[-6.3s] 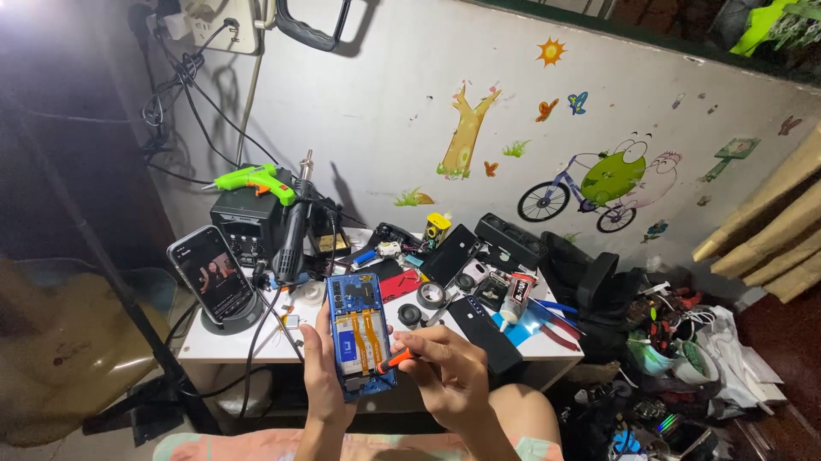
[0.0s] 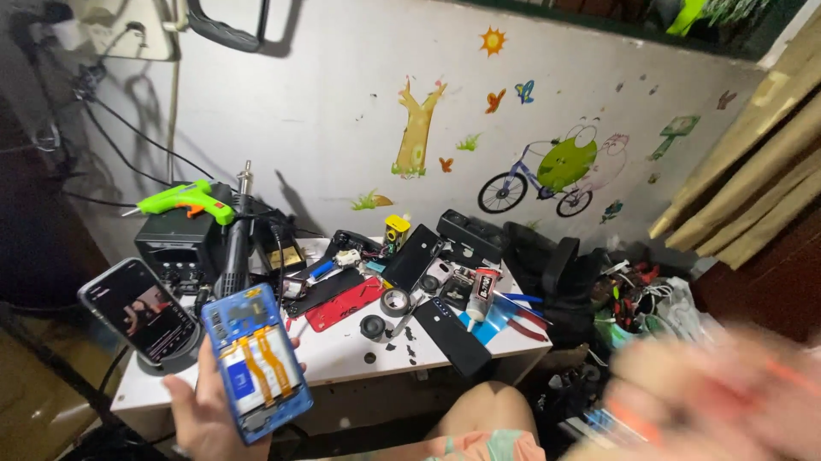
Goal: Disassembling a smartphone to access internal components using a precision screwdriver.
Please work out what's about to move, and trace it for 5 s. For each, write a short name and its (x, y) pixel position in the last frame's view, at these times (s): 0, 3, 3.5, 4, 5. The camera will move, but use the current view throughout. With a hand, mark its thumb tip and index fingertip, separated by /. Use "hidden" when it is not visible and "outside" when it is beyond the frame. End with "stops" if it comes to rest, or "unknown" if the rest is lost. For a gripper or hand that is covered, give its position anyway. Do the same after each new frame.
opened blue smartphone: (257, 364) hidden hidden (307, 345) (304, 348)
orange and black precision screwdriver: (641, 423) (359, 373) (338, 354) (337, 366) (325, 371)
right hand: (599, 334)/(778, 282) (317, 378)/(309, 392) (350, 340)/(322, 363) (361, 347)/(327, 368) (329, 363)/(311, 369)

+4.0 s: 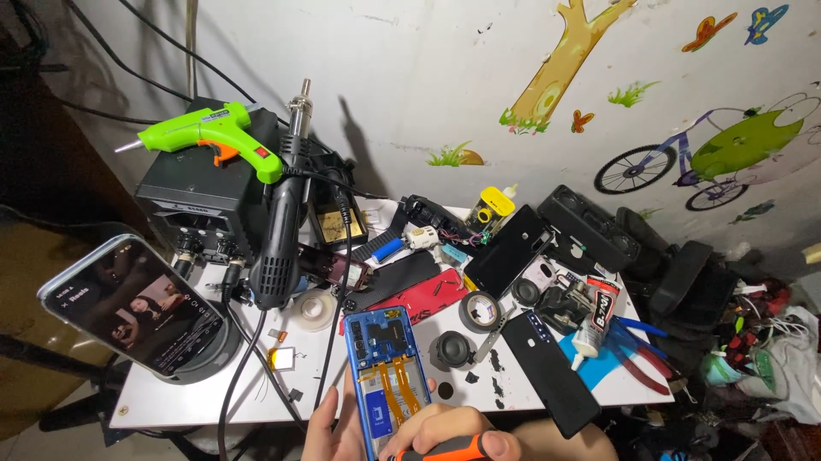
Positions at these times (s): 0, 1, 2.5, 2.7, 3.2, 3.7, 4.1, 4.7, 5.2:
opened blue smartphone: (387, 383) (382, 385) (379, 386) (378, 385) (376, 385) (374, 383) (363, 385) stops
orange and black precision screwdriver: (443, 451) outside outside outside outside outside outside (430, 453) (432, 455)
left hand: (332, 387)/(382, 345) (326, 392)/(374, 348) (324, 392)/(369, 346) (323, 391)/(369, 344) (320, 391)/(367, 347) (315, 384)/(354, 341) (308, 391)/(348, 338) stops
right hand: (483, 430)/(426, 447) outside/(404, 449) (462, 441)/(421, 431) (463, 446)/(428, 430) (460, 457)/(425, 441) outside outside/(429, 460) (433, 434)/(443, 437) (436, 440)/(429, 435)

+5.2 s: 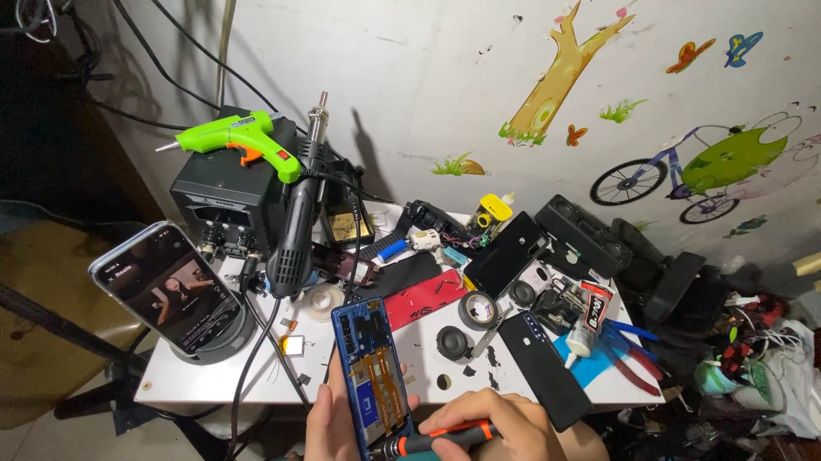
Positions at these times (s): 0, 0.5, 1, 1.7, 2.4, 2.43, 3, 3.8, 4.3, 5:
opened blue smartphone: (372, 375) (371, 378) (373, 386) stops
right hand: (438, 426)/(431, 421) (439, 433)/(438, 415) (439, 434)/(438, 413) (439, 438)/(445, 414) (440, 437)/(447, 416) (440, 437)/(448, 416) (442, 436)/(438, 409) (442, 447)/(437, 403) (435, 439)/(434, 396) outside/(436, 408)

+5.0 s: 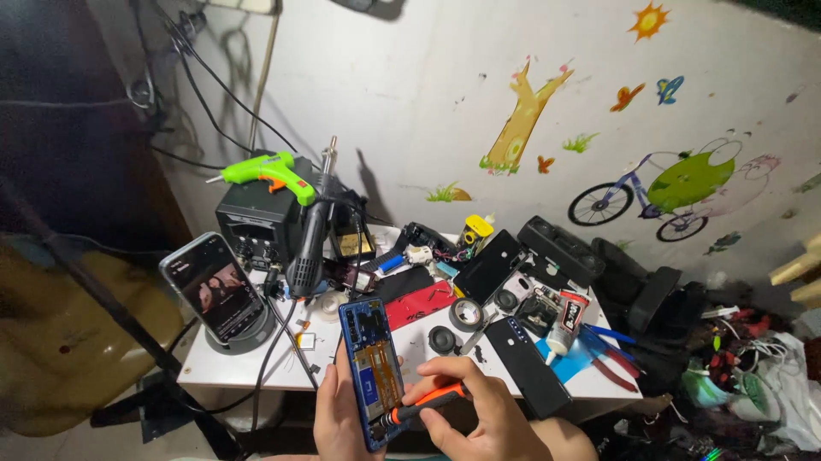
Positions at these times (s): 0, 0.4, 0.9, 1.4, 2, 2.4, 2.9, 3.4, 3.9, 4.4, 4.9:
orange and black precision screwdriver: (418, 406) (423, 413) (421, 422) stops
right hand: (425, 412)/(419, 369) (423, 413)/(426, 367) (421, 434)/(419, 380) (419, 426)/(421, 371) (420, 430)/(415, 389) (415, 426)/(417, 382) (412, 427)/(428, 394) (418, 428)/(416, 402) (410, 430)/(423, 399) (421, 435)/(411, 404) (414, 427)/(420, 390)

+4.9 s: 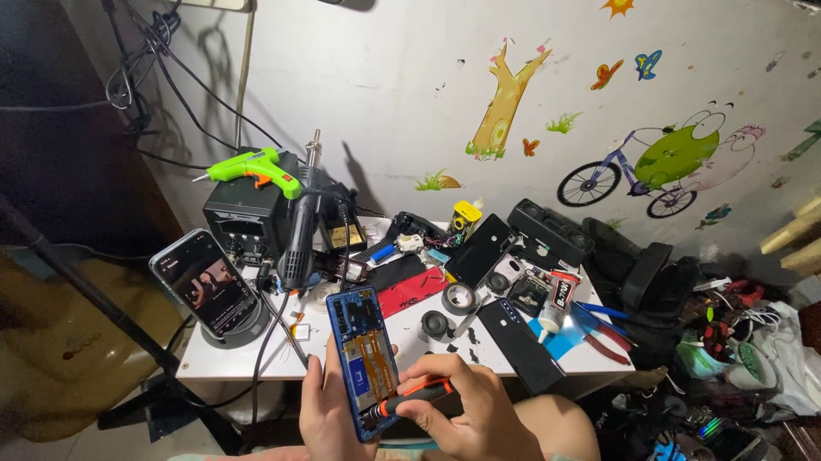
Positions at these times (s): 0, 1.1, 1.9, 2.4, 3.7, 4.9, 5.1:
right hand: (403, 405)/(408, 370) (407, 403)/(410, 341) (417, 409)/(407, 348) (408, 408)/(413, 349) (404, 410)/(412, 382) (413, 417)/(403, 391) (411, 414)/(406, 395)

